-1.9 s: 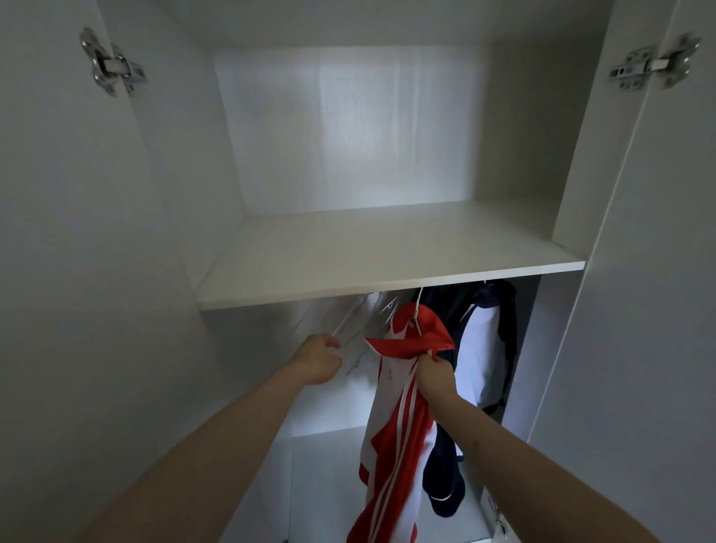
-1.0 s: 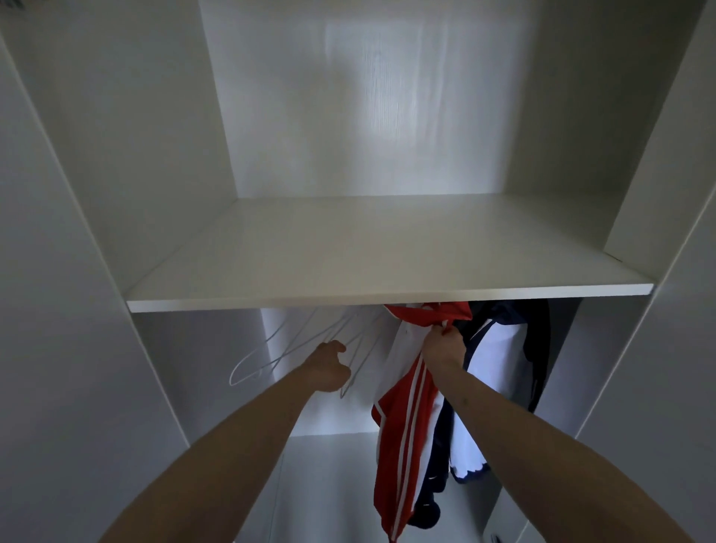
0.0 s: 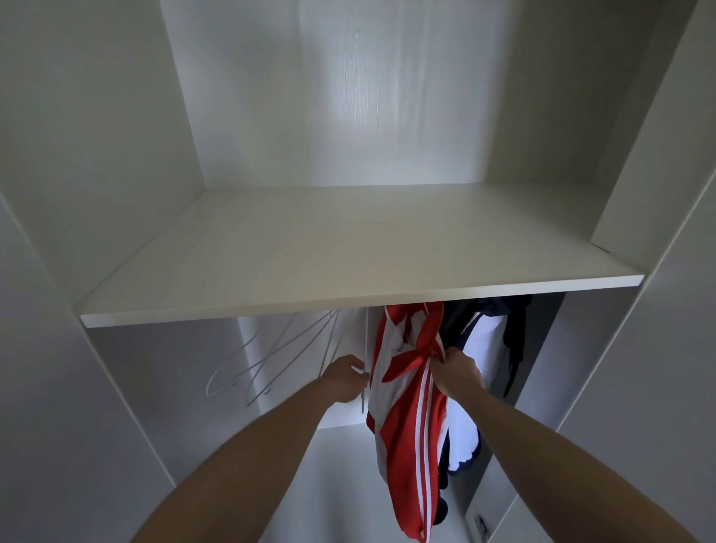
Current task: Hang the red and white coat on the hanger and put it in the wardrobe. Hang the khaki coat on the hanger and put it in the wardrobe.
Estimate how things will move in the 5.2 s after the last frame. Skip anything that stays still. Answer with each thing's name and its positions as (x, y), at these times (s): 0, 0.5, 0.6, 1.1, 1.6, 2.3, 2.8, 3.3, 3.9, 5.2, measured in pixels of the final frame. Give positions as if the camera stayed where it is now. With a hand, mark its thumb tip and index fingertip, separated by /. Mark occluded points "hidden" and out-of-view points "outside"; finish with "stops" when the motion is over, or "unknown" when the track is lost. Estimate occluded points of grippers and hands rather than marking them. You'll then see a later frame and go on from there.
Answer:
white wire hanger: (366, 358) (366, 365) (364, 378) (359, 484) outside hidden hidden hidden hidden hidden
left hand: (367, 375)/(364, 369) (360, 377)/(367, 377) (362, 388)/(366, 390) (361, 535)/(365, 536) outside unknown
right hand: (434, 352)/(442, 367) (439, 369)/(458, 348) (441, 381)/(457, 356) (443, 511)/(451, 482) outside unknown

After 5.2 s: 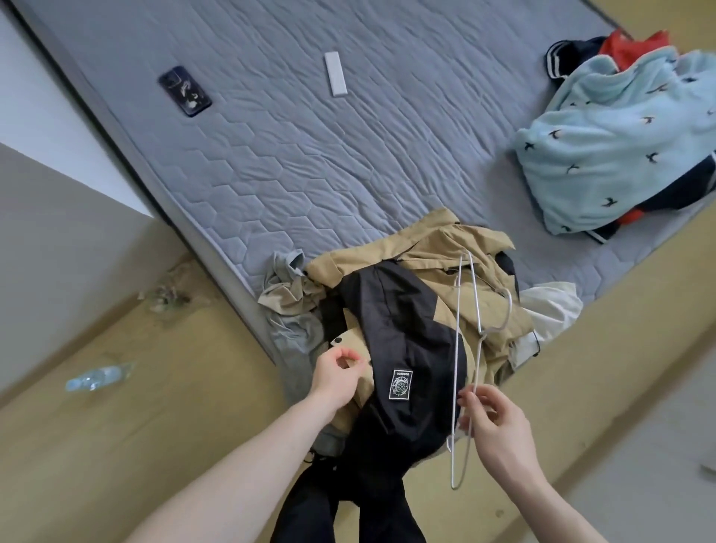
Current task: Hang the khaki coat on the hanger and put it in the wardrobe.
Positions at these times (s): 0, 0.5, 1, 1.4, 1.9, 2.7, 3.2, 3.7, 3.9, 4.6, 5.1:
khaki and black coat: (408, 341) (393, 360) (320, 446) (336, 441) (356, 477) (377, 476) (487, 520) (590, 523) outside (202, 512) (288, 509)
white wire hanger: (468, 364) (431, 366) (304, 412) (594, 372) outside outside hidden hidden hidden hidden hidden
left hand: (366, 362)/(360, 360) (289, 421)/(303, 392) outside unknown
right hand: (468, 394)/(459, 400) (414, 489)/(428, 481) (343, 488)/(344, 470) (614, 508)/(599, 435) (275, 521)/outside outside unknown

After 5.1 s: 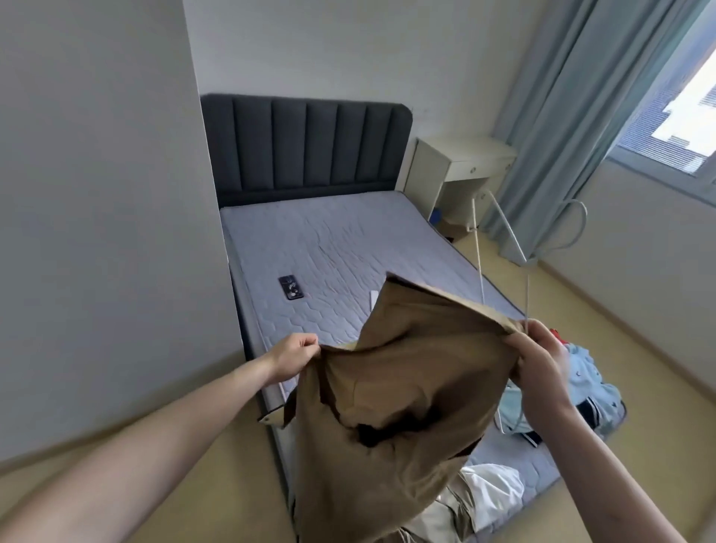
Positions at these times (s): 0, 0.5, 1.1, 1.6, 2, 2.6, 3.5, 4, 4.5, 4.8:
khaki and black coat: (386, 414) (420, 409) (403, 409) (381, 444) (400, 477) (410, 485) (344, 486) (293, 488) (336, 475) (365, 464)
white wire hanger: (509, 302) (563, 306) (503, 296) (399, 306) (399, 316) (459, 311) (445, 355) (436, 383) (365, 406) (388, 379)
left hand: (315, 350)/(308, 356) (370, 324)/(360, 312) (432, 279)/(427, 275) (423, 346)/(376, 328) (314, 469)/(297, 488) (330, 473)/(309, 469) (257, 343)/(251, 359) (218, 331)/(214, 349) (298, 305)/(289, 336) (357, 319)/(369, 337)
right hand: (504, 337)/(509, 342) (541, 319)/(546, 322) (480, 328)/(485, 292) (413, 332)/(418, 340) (412, 353)/(422, 362) (463, 330)/(466, 342) (472, 353)/(470, 377) (478, 370)/(471, 392) (403, 394)/(404, 421) (407, 372)/(417, 408)

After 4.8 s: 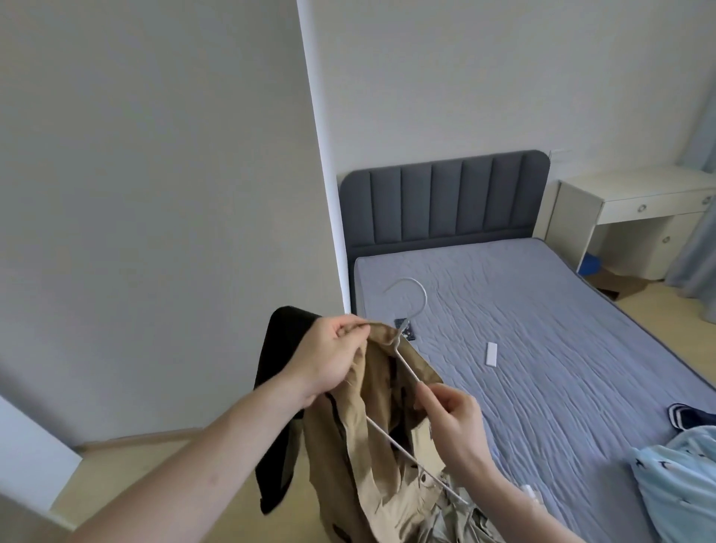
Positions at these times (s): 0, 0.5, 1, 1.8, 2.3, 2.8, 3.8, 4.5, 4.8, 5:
khaki and black coat: (352, 437) (373, 400) (375, 404) (333, 403) (342, 404) (378, 379) (372, 380) (268, 399) (117, 440) outside
white wire hanger: (401, 386) (418, 370) (428, 368) (410, 315) (387, 322) (373, 316) (381, 240) (239, 266) (55, 297) outside
left hand: (365, 325)/(373, 340) (378, 329)/(394, 345) (370, 309)/(364, 315) (326, 281)/(318, 299) (299, 289)/(301, 296) (287, 289)/(283, 301) (324, 286)/(321, 299) (172, 323)/(176, 328) (8, 367)/(21, 373) outside
right hand: (418, 384)/(425, 419) (439, 375)/(456, 415) (463, 378)/(452, 389) (391, 398)/(405, 391) (472, 376)/(465, 384) (483, 238)/(483, 260) (374, 379)/(377, 380) (340, 309)/(348, 324) (183, 341)/(202, 357) (57, 383)/(70, 401)

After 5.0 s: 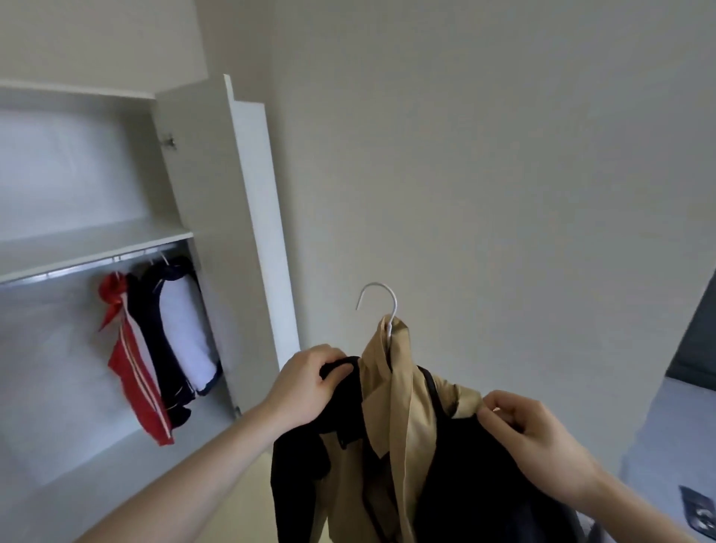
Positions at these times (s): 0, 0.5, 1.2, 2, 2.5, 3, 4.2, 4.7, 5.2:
khaki and black coat: (403, 453) (262, 422) (175, 387) (121, 371) (116, 369) (117, 354) (129, 360) (124, 362) (100, 378)
white wire hanger: (389, 325) (219, 311) (131, 275) (80, 278) (72, 280) (80, 271) hidden hidden hidden
left hand: (348, 361)/(352, 369) (191, 348)/(198, 337) (105, 333)/(107, 316) outside outside outside outside stops
right hand: (478, 410)/(483, 434) (283, 372)/(288, 388) (188, 323)/(184, 335) (117, 323)/(115, 335) (101, 321)/(98, 330) (101, 303)/(99, 309) (105, 295)/(106, 298) (104, 315)/(105, 308) (39, 329)/(53, 325)

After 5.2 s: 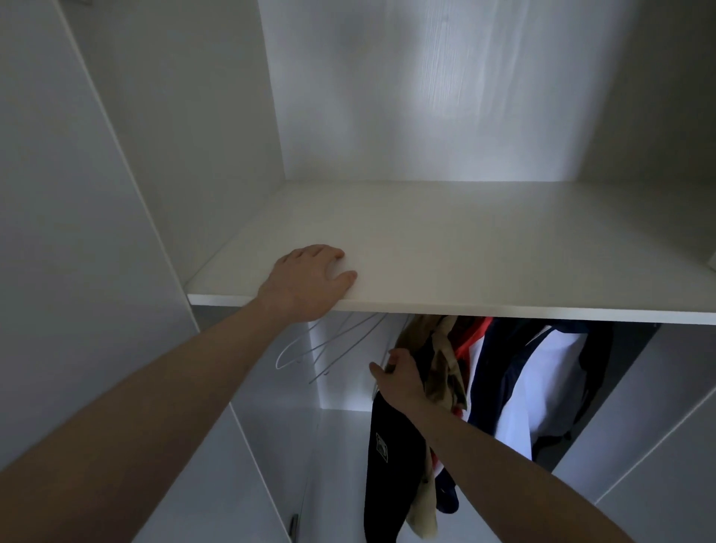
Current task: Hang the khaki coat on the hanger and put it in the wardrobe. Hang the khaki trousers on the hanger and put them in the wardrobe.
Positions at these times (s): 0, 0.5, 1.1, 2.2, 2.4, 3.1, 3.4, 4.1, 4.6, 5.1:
white wire hanger: (386, 347) (373, 360) (357, 349) (377, 355) (389, 376) (425, 455) outside hidden hidden hidden
left hand: (349, 271)/(338, 253) (349, 271)/(340, 253) (351, 270)/(339, 253) (350, 270)/(338, 252) (351, 270)/(336, 255) (347, 276)/(343, 262) (394, 427)/(411, 421) unknown
right hand: (371, 364)/(388, 355) (376, 351)/(375, 355) (358, 339)/(361, 338) (375, 354)/(366, 347) (386, 371)/(375, 364) (458, 475)/(431, 492) outside unknown

